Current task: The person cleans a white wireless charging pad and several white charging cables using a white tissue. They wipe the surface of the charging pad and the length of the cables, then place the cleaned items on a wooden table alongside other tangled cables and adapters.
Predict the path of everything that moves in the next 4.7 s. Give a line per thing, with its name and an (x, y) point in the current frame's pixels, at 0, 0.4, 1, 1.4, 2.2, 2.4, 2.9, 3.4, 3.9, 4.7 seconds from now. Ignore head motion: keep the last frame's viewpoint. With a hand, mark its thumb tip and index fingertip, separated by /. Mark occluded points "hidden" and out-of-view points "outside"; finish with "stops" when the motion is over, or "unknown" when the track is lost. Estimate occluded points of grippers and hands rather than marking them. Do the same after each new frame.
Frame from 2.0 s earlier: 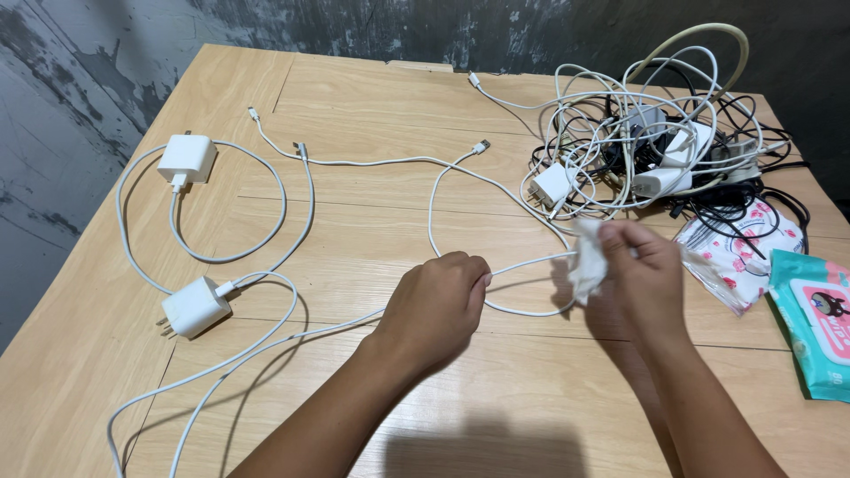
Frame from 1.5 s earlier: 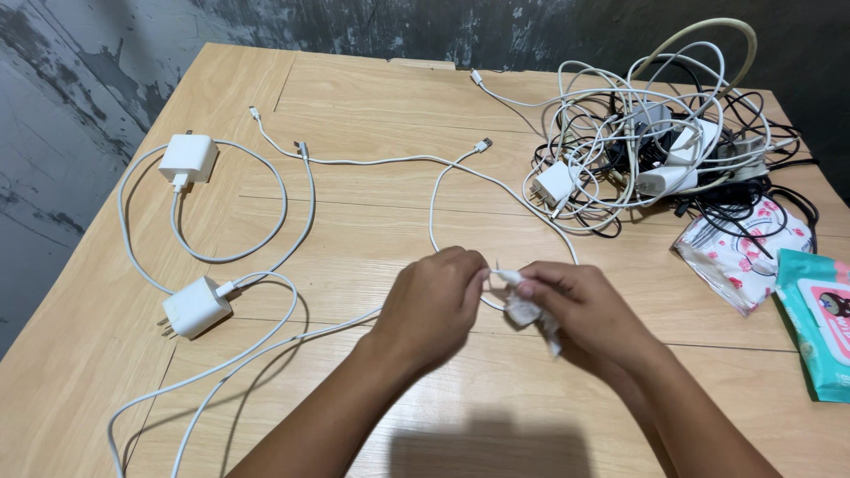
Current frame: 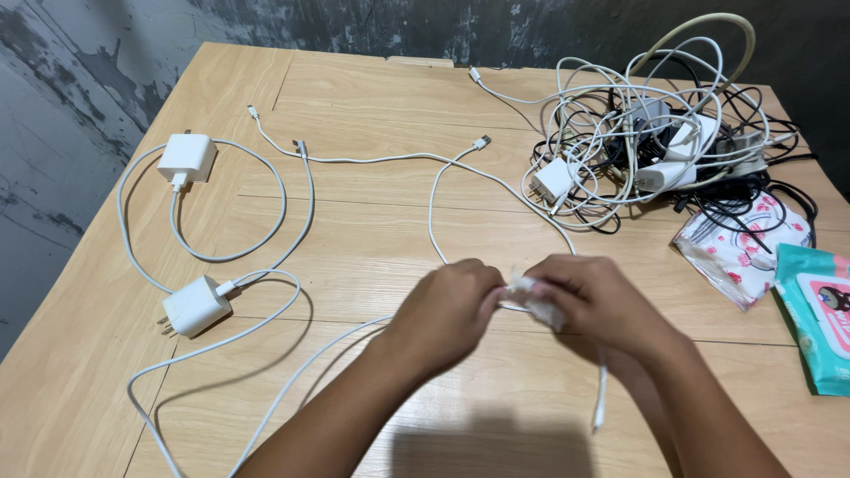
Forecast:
crumpled white tissue: (537, 300) (523, 300) (531, 289) (525, 294) (524, 300) (592, 264) (612, 260) (524, 282) (559, 278) (576, 285)
white plug charger with attached cable: (195, 307) (199, 307) (208, 306) (206, 307) (214, 304) (210, 303) (222, 304) (220, 304) (226, 304) (235, 302)
left hand: (499, 287)/(495, 292) (497, 295)/(495, 297) (492, 285)/(488, 291) (495, 286)/(495, 289) (509, 294)/(500, 300) (483, 292)/(474, 306) (476, 272)/(478, 275) (500, 279)/(511, 271) (483, 281)/(479, 285) (471, 274)/(464, 282)
right hand: (543, 286)/(534, 275) (533, 297)/(526, 287) (544, 289)/(537, 276) (536, 292)/(528, 281) (539, 295)/(530, 283) (579, 268)/(583, 256) (615, 244)/(608, 226) (531, 276)/(519, 259) (553, 269)/(538, 267) (572, 273)/(561, 262)

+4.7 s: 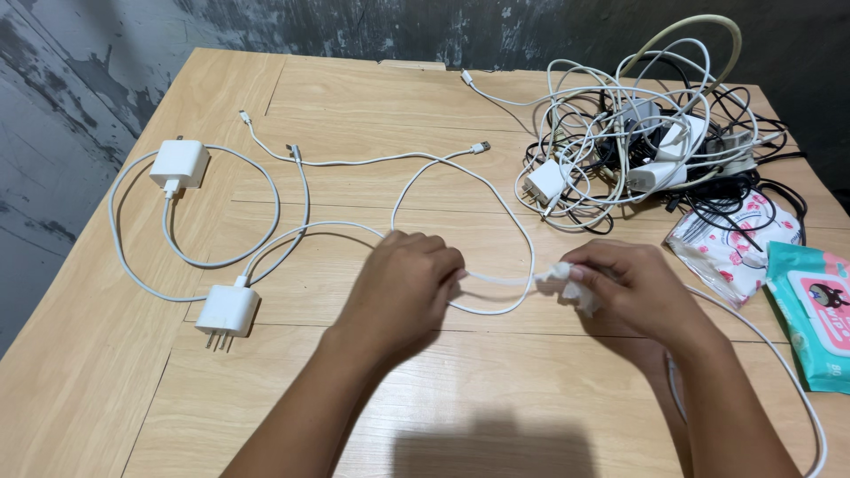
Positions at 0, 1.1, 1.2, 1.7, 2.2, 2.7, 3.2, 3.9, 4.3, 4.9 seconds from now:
crumpled white tissue: (568, 285) (514, 301) (546, 287) (544, 286) (535, 284) (532, 294) (598, 283) (607, 253) (532, 311) (548, 306)
white plug charger with attached cable: (228, 309) (227, 314) (230, 318) (254, 331) (317, 353) (339, 350) (453, 342) (493, 293) (482, 307) (478, 286)
left hand: (464, 276)/(457, 284) (496, 287)/(490, 290) (483, 280)/(476, 286) (486, 277)/(477, 283) (481, 276)/(471, 284) (490, 289)/(483, 286) (477, 290)/(464, 292) (487, 294)/(483, 295) (499, 312)/(491, 284) (483, 312)/(490, 260)
right hand: (564, 274)/(554, 262) (527, 294)/(516, 278) (544, 283)/(533, 269) (541, 281)/(532, 268) (539, 281)/(530, 269) (537, 283)/(528, 270) (589, 262)/(585, 250) (605, 230)/(612, 216) (532, 289)/(525, 278) (573, 293)/(569, 279)

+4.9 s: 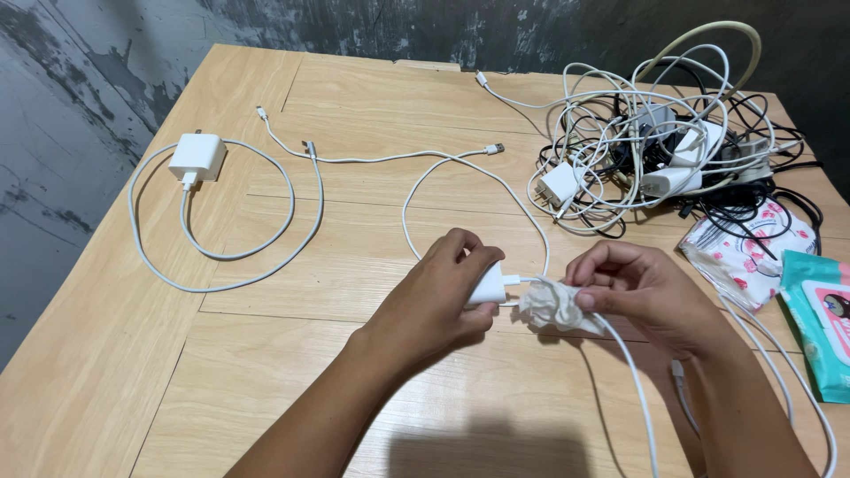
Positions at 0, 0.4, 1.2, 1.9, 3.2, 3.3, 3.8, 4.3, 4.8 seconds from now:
crumpled white tissue: (555, 307) (548, 323) (561, 322) (525, 313) (514, 314) (515, 316) (532, 305) (528, 310) (555, 286)
white plug charger with attached cable: (486, 285) (509, 303) (505, 290) (491, 273) (271, 294) (279, 287) (283, 281) stops
left hand: (491, 311)/(499, 260) (513, 336)/(529, 283) (512, 323)/(515, 274) (489, 297)/(494, 273) (473, 283)/(474, 286) (469, 282)/(473, 287) (487, 292)/(482, 295) (482, 289)/(472, 290) (485, 281)/(485, 273)
right hand: (581, 294)/(577, 280) (546, 310)/(545, 292) (564, 307)/(563, 286) (531, 301)/(536, 284) (520, 300)/(516, 272) (523, 300)/(518, 275) (531, 293)/(527, 261) (526, 296)/(515, 269) (558, 273)/(555, 249)

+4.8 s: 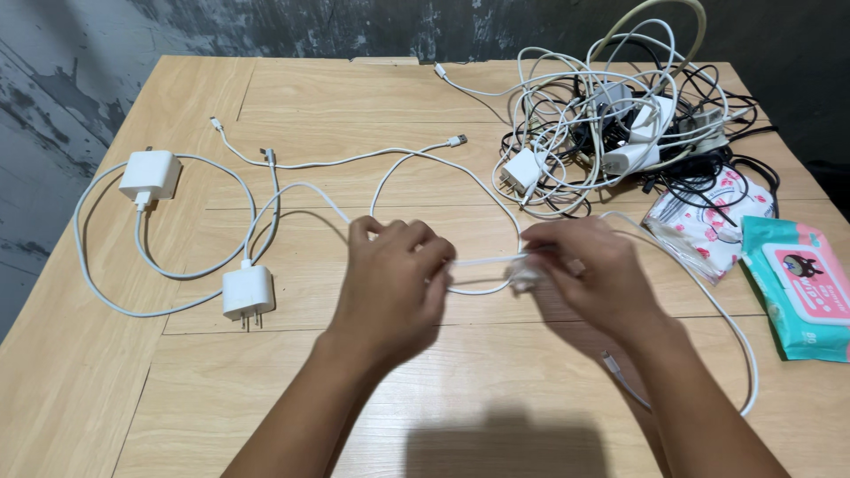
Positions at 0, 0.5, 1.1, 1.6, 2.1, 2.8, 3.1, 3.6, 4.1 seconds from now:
crumpled white tissue: (526, 275) (495, 287) (516, 273) (493, 282) (542, 276) (561, 260) (520, 283) (581, 250) (595, 214)
white plug charger with attached cable: (248, 291) (253, 290) (251, 291) (252, 291) (259, 289) (272, 288) (276, 281) (268, 286) (270, 288)
left hand: (454, 276)/(454, 268) (461, 277)/(461, 285) (462, 267)/(451, 273) (482, 282)/(475, 273) (466, 274)/(474, 248) (459, 257)/(459, 253) (501, 278)/(503, 263) (423, 222)/(427, 224) (403, 215)/(408, 220)
right hand: (528, 261)/(524, 238) (505, 280)/(501, 257) (527, 263)/(522, 233) (503, 286)/(491, 245) (544, 272)/(529, 233) (559, 251)/(558, 215) (517, 275)/(510, 240) (588, 241)/(586, 206) (634, 197)/(631, 189)

